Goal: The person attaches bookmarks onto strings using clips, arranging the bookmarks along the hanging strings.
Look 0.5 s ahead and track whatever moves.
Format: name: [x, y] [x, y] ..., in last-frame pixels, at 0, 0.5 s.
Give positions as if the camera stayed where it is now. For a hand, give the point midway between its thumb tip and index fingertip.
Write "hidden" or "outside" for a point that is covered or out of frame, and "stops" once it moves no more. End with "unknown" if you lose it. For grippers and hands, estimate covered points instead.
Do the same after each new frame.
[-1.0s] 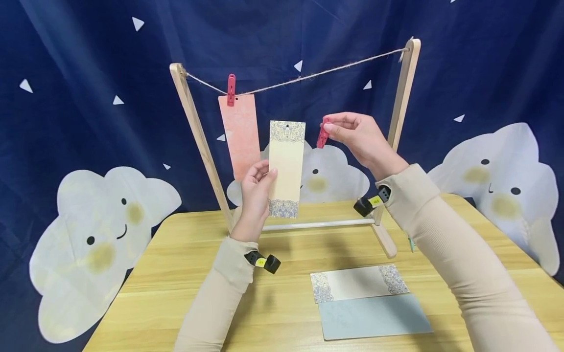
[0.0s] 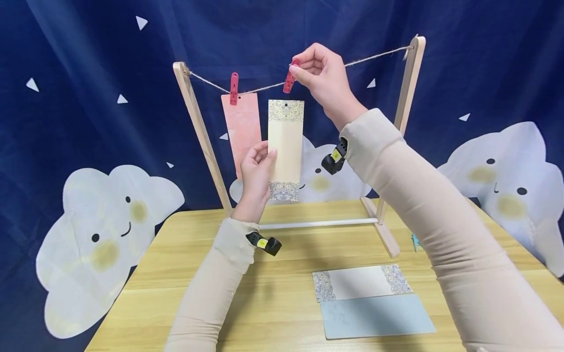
red clip: [291, 77] [284, 67]
right hand: [291, 64] [285, 53]

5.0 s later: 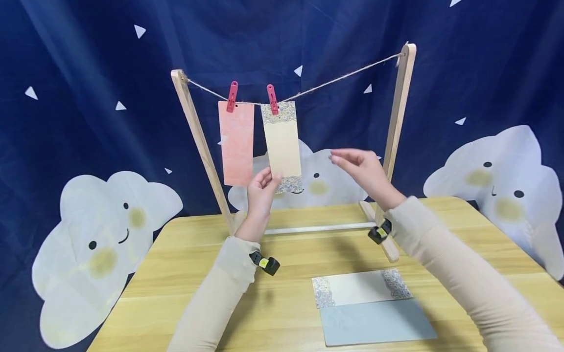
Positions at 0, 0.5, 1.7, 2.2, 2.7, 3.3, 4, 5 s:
left hand: [276, 171] [277, 198] [326, 246] [347, 267] [348, 270] [351, 281] [347, 285] [344, 286]
right hand: [330, 155] [364, 198] [428, 228] [441, 242] [445, 249] [442, 256] [443, 260] [443, 255]

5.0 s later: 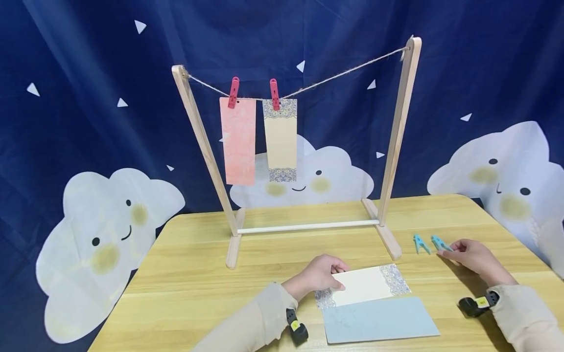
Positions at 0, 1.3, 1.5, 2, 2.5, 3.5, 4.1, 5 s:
cream bookmark with patterned ends: [363, 286] [362, 275] [362, 270] [356, 256] [342, 227] [335, 201] [334, 191] [329, 179]
turquoise clip: [441, 244] [429, 216] [429, 219] [426, 220] [410, 216] [401, 184] [390, 156] [374, 128]
left hand: [346, 283] [344, 269] [344, 264] [338, 252] [324, 232] [320, 210] [319, 203] [314, 192]
right hand: [447, 254] [440, 216] [438, 214] [436, 217] [419, 211] [404, 177] [394, 149] [379, 117]

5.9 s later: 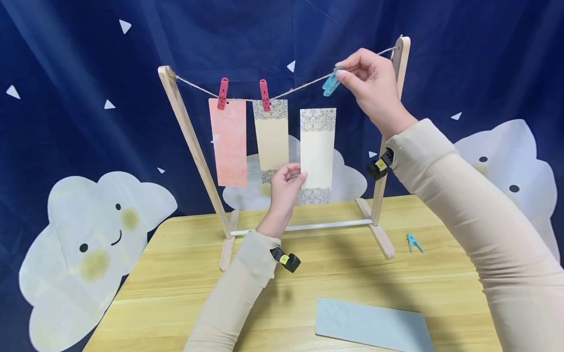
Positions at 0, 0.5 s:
turquoise clip: [332, 82] [316, 73]
right hand: [336, 69] [315, 59]

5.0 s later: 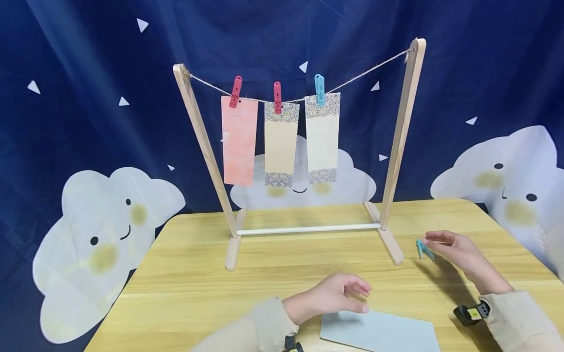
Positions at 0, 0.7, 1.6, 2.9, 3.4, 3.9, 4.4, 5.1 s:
light blue bookmark: [379, 332] [379, 332] [377, 333] [378, 322] [377, 296] [365, 248] [352, 203] [353, 169]
turquoise clip: [424, 249] [423, 249] [424, 248] [422, 236] [424, 217] [416, 192] [401, 166] [395, 116]
left hand: [370, 302] [372, 316] [368, 325] [364, 307] [362, 283] [344, 241] [332, 203] [334, 174]
right hand: [425, 239] [428, 250] [427, 257] [429, 231] [433, 215] [419, 184] [400, 157] [395, 101]

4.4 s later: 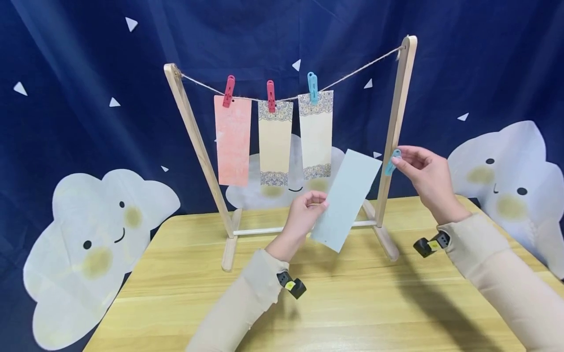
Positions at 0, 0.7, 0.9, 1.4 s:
light blue bookmark: [346, 200] [347, 166] [344, 158] [352, 146]
turquoise clip: [393, 162] [385, 112] [385, 92] [368, 60]
left hand: [327, 202] [328, 172] [327, 166] [334, 155]
right hand: [394, 154] [388, 98] [387, 79] [370, 45]

